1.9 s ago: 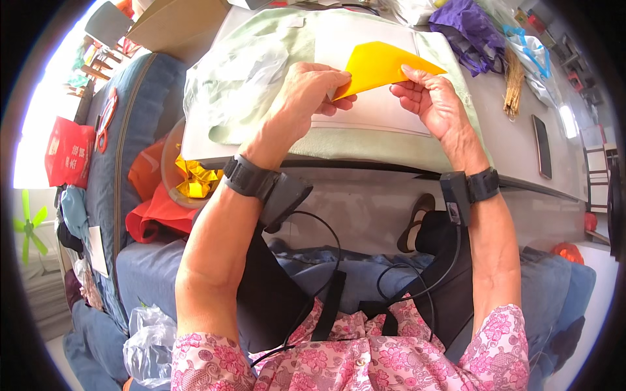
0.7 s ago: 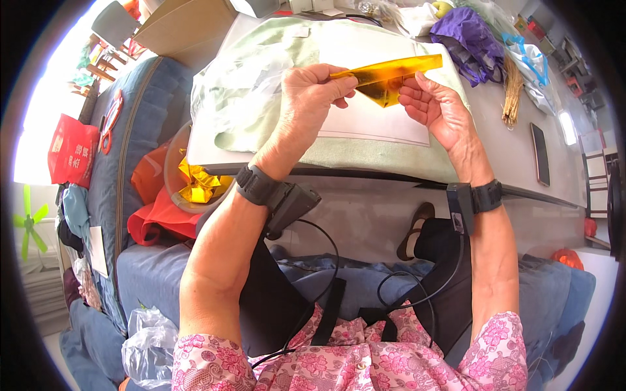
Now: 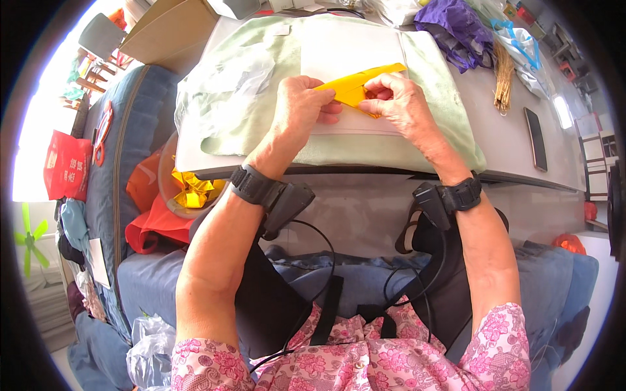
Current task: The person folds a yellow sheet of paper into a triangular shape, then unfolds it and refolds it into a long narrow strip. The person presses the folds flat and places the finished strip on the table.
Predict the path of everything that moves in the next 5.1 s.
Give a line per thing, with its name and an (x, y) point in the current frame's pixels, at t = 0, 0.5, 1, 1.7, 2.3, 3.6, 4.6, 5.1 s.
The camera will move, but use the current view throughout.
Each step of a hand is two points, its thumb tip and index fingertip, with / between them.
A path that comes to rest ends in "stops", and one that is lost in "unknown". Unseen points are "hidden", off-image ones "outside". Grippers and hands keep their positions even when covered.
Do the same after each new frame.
left hand: (333, 88)/(332, 90) (327, 92)/(318, 95) (310, 89)/(307, 83) (304, 98)/(320, 99) (319, 111)/(317, 103) (324, 105)/(319, 100) stops
right hand: (361, 105)/(368, 93) (358, 111)/(370, 100) (360, 111)/(365, 104) (367, 107)/(363, 105) (362, 110)/(363, 106) (360, 108)/(367, 99) (356, 104)/(366, 99) (359, 103)/(372, 100)

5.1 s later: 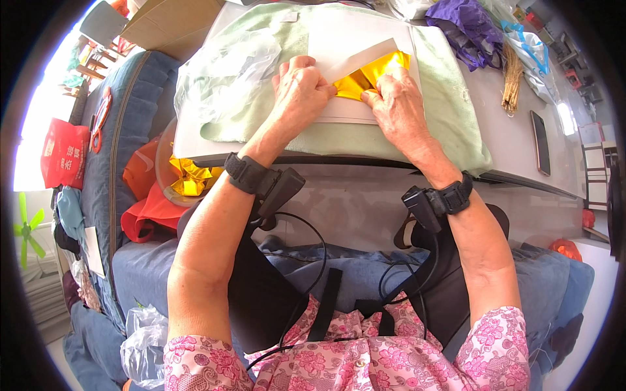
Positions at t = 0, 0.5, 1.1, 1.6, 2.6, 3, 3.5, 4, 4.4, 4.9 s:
shiny yellow folded paper: (360, 75) (361, 76) (362, 76) (360, 75) (360, 74) (363, 73) (375, 76) (369, 83) (365, 86) (364, 89)
left hand: (331, 92)/(323, 91) (330, 92)/(321, 90) (331, 92)/(322, 90) (329, 91)/(321, 83) (312, 90)/(306, 70) (340, 100)/(353, 84) (335, 105)/(347, 92) (324, 98)/(338, 87) (321, 97)/(330, 91) (327, 88)/(331, 86)
right hand: (366, 94)/(379, 92) (368, 94)/(381, 84) (368, 94)/(375, 79) (369, 95)/(362, 82) (370, 95)/(364, 84) (370, 94)/(365, 85) (425, 77)/(425, 64) (414, 89)/(400, 65) (391, 95)/(393, 84) (389, 92)/(391, 88)

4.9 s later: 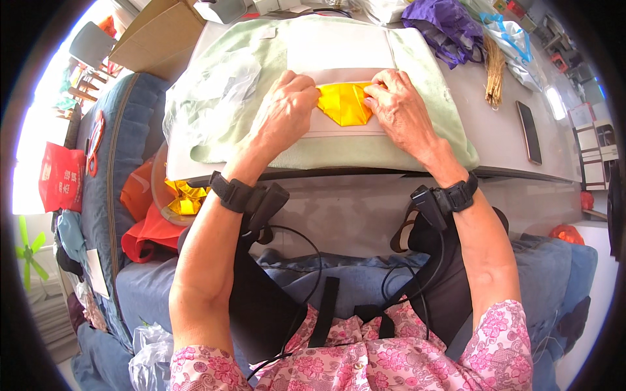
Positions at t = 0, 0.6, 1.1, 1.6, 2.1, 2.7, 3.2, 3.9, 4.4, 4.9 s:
shiny yellow folded paper: (345, 100) (346, 100) (347, 98) (346, 98) (346, 100) (343, 101) (333, 102) (334, 101) (333, 100) (337, 104)
left hand: (309, 102)/(313, 99) (308, 93)/(318, 92) (309, 91)/(320, 89) (303, 83)/(311, 63) (304, 88)/(307, 81) (302, 89)/(308, 88) (295, 88)/(301, 85) (294, 94)/(293, 89) (287, 100)/(288, 93) (346, 114)/(331, 86)
right hand: (370, 100)/(373, 96) (374, 89)/(367, 95) (377, 87)/(367, 86) (376, 78)/(371, 55) (380, 83)/(376, 76) (374, 90)/(367, 83) (336, 124)/(330, 86) (335, 124)/(336, 82) unknown

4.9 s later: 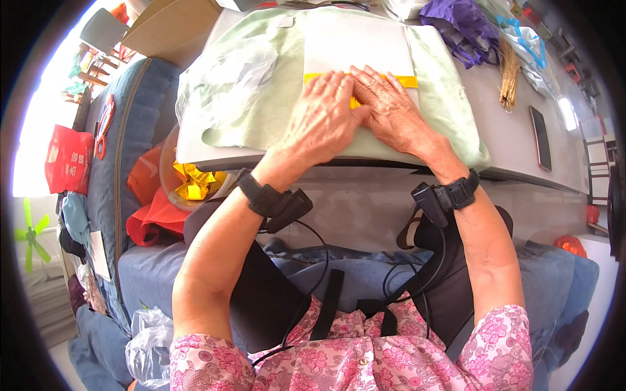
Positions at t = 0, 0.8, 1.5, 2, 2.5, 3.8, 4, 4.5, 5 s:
shiny yellow folded paper: (352, 95) (349, 90) (356, 87) (366, 91) (364, 91) (362, 91) (361, 90) (364, 83) (365, 64)
left hand: (361, 105)/(347, 76) (357, 98)/(322, 67) (361, 100)/(335, 71) (361, 103)/(336, 71) (358, 119)/(338, 73) (337, 105)/(340, 74) (335, 102)/(342, 73) (329, 81)/(336, 75) (329, 74)/(331, 72)
right hand: (352, 113)/(348, 76) (349, 113)/(351, 75) (351, 111)/(359, 69) (374, 118)/(393, 69) (380, 113)/(391, 69) (383, 99)/(389, 72) (384, 93)/(391, 74) (393, 89)/(391, 75) (400, 79)/(400, 74)

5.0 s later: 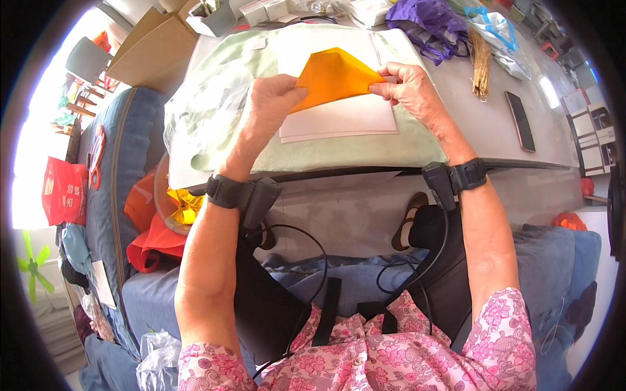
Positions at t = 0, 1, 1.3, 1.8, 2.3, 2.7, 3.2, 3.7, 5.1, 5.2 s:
shiny yellow folded paper: (335, 77) (341, 80) (346, 76) (377, 60) (401, 68) (387, 62) (374, 64) (363, 63) (348, 66) (348, 66)
left hand: (302, 92)/(304, 90) (312, 90)/(317, 97) (320, 86)/(326, 96) (357, 129)/(372, 110) (486, 306)/(526, 273) (302, 87)/(312, 93) (318, 91)/(336, 101) (312, 92)/(327, 104) (305, 107)/(314, 115) (304, 108)/(312, 116)
right hand: (370, 86)/(370, 82) (351, 86)/(343, 87) (348, 87)/(342, 92) (377, 71)/(369, 74) (403, 82)/(393, 85) (395, 75)/(384, 79) (379, 77)/(371, 81) (365, 75)/(359, 82) (404, 53)/(398, 51) (404, 54)/(398, 49)

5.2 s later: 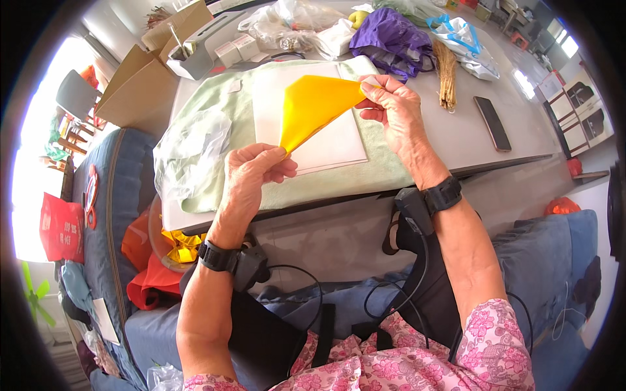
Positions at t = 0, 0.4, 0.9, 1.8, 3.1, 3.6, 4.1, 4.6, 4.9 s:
shiny yellow folded paper: (315, 104) (312, 104) (312, 107) (316, 106) (306, 102) (312, 98) (319, 104) (302, 115) (306, 123)
left hand: (278, 148)/(287, 155) (276, 148)/(285, 153) (274, 149)/(282, 156) (278, 146)/(284, 153) (273, 144)/(280, 156) (283, 143)/(289, 154) (293, 143)/(283, 148) (304, 144)/(292, 143) (292, 136)/(285, 139)
right hand: (365, 83)/(360, 79) (362, 83)/(357, 81) (368, 85)/(359, 81) (370, 92)/(368, 89) (363, 91)/(354, 81) (354, 89)/(347, 86) (331, 111)/(326, 126) (307, 130)/(310, 147) (311, 131)/(317, 148)

